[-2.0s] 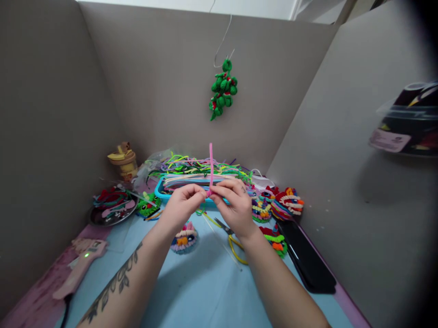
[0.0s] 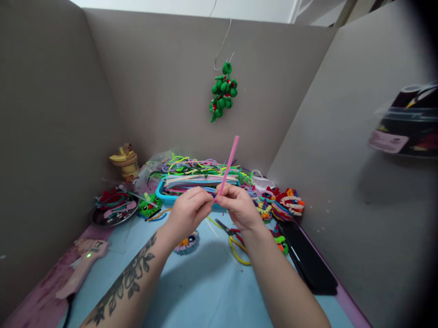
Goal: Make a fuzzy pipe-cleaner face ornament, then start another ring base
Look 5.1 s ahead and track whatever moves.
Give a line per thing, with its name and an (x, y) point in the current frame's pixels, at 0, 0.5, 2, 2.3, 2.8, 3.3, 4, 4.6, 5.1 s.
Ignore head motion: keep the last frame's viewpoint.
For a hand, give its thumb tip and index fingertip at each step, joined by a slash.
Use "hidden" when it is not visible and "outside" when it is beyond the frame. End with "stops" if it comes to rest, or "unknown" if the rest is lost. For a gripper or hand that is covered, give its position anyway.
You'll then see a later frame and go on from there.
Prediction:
pink pipe cleaner: (227, 169) (220, 164) (211, 203) (214, 213) (244, 184) (243, 188) (231, 169) (227, 186) (213, 173)
left hand: (211, 202)/(214, 207) (203, 190)/(201, 197) (204, 192)/(200, 198) (205, 193)/(200, 199) (209, 196)/(208, 203) (208, 197)/(208, 204) (214, 196)/(211, 204) stops
right hand: (214, 199)/(221, 200) (219, 192)/(219, 191) (215, 199)/(209, 190) (218, 198)/(211, 191) (216, 196)/(216, 195) (216, 196)/(218, 188) (226, 189)/(226, 196) (222, 193)/(219, 194) (218, 196)/(209, 190)

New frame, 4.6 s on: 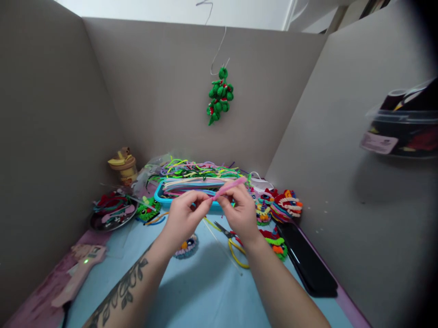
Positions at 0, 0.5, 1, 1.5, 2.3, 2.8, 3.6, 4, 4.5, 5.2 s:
pink pipe cleaner: (224, 189) (211, 176) (211, 197) (224, 232) (214, 180) (206, 180) (202, 185) (211, 198) (214, 229) (214, 187)
left hand: (212, 201)/(212, 204) (210, 199)/(209, 206) (205, 200)/(205, 203) (210, 202)/(203, 209) (211, 202)/(209, 207) (211, 200)/(207, 208) (210, 201)/(210, 207) (207, 202)/(210, 204) (212, 203)/(204, 210) (208, 203)/(211, 204)
right hand: (220, 195)/(217, 197) (216, 199)/(207, 193) (216, 195)/(211, 191) (214, 202)/(206, 201) (215, 200)/(216, 193) (215, 201)/(208, 198) (214, 200)/(208, 199) (213, 199)/(209, 199) (216, 203)/(208, 202) (209, 205)/(216, 204)

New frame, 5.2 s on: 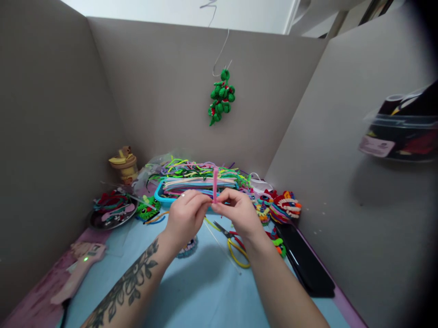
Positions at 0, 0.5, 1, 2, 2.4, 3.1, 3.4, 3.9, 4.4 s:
pink pipe cleaner: (215, 187) (197, 187) (201, 185) (213, 199) (213, 203) (213, 207) (218, 187) (204, 187) (213, 200)
left hand: (209, 203)/(212, 204) (213, 201)/(209, 207) (211, 199)/(205, 207) (209, 204)/(211, 208) (209, 199)/(205, 208) (214, 202)/(213, 208) (212, 205)/(215, 207) (210, 201)/(204, 210) (211, 204)/(212, 207)
right hand: (210, 205)/(216, 204) (217, 203)/(208, 203) (218, 202)/(209, 199) (215, 200)/(211, 202) (221, 197)/(212, 191) (215, 203)/(218, 205) (212, 205)/(219, 204) (214, 203)/(207, 200) (215, 202)/(211, 202)

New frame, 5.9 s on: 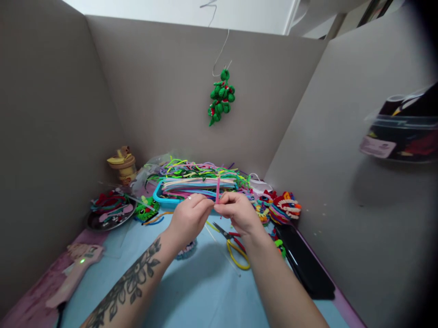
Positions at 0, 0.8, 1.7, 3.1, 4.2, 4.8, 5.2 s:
pink pipe cleaner: (218, 192) (207, 187) (216, 210) (216, 204) (218, 213) (217, 204) (217, 211)
left hand: (211, 206)/(215, 208) (208, 206)/(215, 196) (218, 204)/(215, 209) (215, 202)/(217, 208) (219, 204)/(214, 214) stops
right hand: (212, 207)/(220, 207) (218, 196)/(220, 202) (218, 200)/(218, 203) stops

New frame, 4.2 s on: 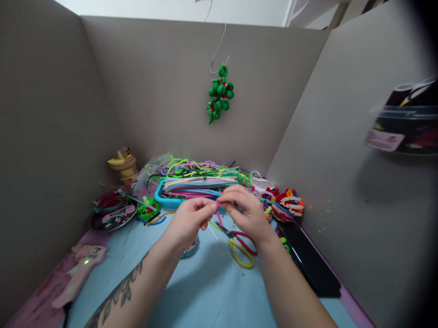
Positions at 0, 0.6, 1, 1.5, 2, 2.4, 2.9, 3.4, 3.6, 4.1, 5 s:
pink pipe cleaner: (218, 212) (218, 203) (217, 210) (218, 198) (218, 199) (215, 202) (217, 197) (218, 198) (216, 198) (214, 203) (214, 204)
right hand: (224, 203)/(217, 202) (220, 198)/(220, 202) (222, 200)/(219, 205) (218, 200)/(217, 197) (218, 197)/(219, 200) (222, 196)/(221, 198) (217, 199)/(215, 194) (218, 196)/(218, 195) (217, 198)/(217, 196) (218, 203)/(212, 201) (221, 200)/(214, 205)

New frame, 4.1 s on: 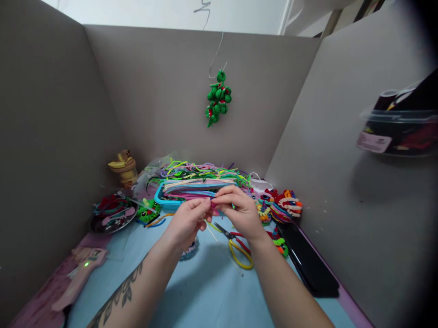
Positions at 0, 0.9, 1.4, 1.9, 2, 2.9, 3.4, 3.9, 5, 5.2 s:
pink pipe cleaner: (213, 204) (213, 205) (215, 202) (215, 203) (214, 203) (218, 208) (219, 211) (222, 219) (221, 209) (219, 212)
left hand: (213, 199)/(215, 211) (214, 199)/(216, 216) (217, 204)/(214, 210) (215, 201)/(216, 213) (215, 201)/(216, 212) (224, 212)/(220, 217) (222, 211)/(222, 217) (226, 220)/(220, 222) (220, 208)/(222, 215) (220, 210)/(221, 219)
right hand: (217, 204)/(211, 202) (220, 201)/(213, 206) (217, 200)/(215, 204) (219, 197)/(218, 204) (218, 197)/(218, 204) (220, 203)/(218, 208) (221, 201)/(223, 210) (224, 211)/(219, 216) (224, 200)/(223, 204) (220, 203)/(219, 207)

